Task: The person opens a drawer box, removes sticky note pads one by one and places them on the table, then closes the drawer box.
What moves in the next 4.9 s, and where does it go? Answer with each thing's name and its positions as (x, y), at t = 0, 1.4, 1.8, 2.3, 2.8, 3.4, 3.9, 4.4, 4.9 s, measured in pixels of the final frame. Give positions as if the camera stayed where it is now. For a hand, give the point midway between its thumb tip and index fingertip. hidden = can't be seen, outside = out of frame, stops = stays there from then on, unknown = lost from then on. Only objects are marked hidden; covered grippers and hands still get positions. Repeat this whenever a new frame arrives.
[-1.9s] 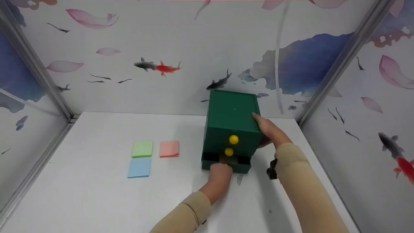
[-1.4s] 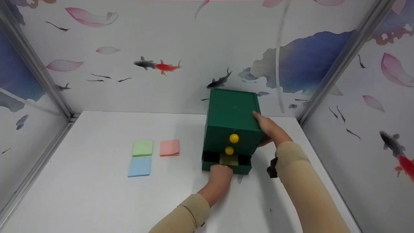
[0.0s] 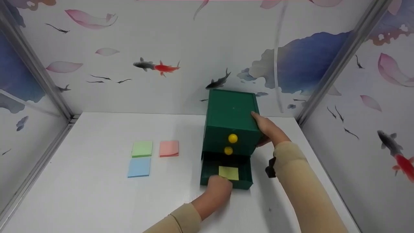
yellow sticky note pad: (228, 173) (228, 173) (228, 173) (228, 173) (234, 185) (235, 183) (237, 186) (234, 184) (225, 179)
left hand: (224, 191) (229, 201) (235, 194) (233, 182) (230, 186) (232, 182) (233, 185) (232, 182) (228, 172)

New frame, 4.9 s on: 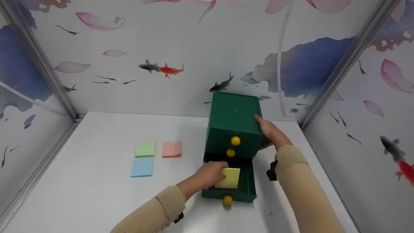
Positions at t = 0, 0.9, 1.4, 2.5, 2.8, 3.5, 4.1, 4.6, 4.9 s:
yellow sticky note pad: (228, 178) (206, 171) (190, 175) (173, 174) (172, 174) (175, 175) (172, 171) (173, 167) (172, 166)
left hand: (230, 174) (209, 166) (195, 170) (176, 168) (173, 168) (178, 174) (179, 175) (180, 170) (180, 170)

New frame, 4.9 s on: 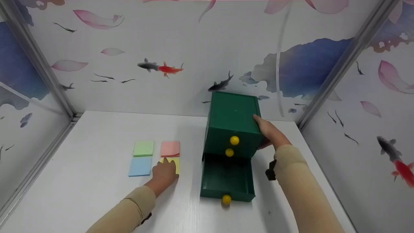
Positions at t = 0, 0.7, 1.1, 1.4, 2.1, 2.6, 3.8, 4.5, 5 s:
green drawer with yellow knob: (228, 181) (228, 181) (228, 181) (228, 181) (228, 180) (229, 178) (227, 175) (228, 174) (226, 170)
left hand: (179, 170) (187, 180) (196, 183) (202, 186) (205, 190) (208, 189) (206, 180) (207, 181) (209, 178)

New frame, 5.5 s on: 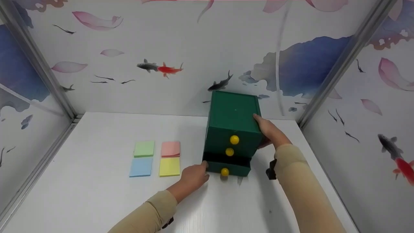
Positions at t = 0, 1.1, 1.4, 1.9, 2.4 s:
left hand: (211, 172) (212, 164) stops

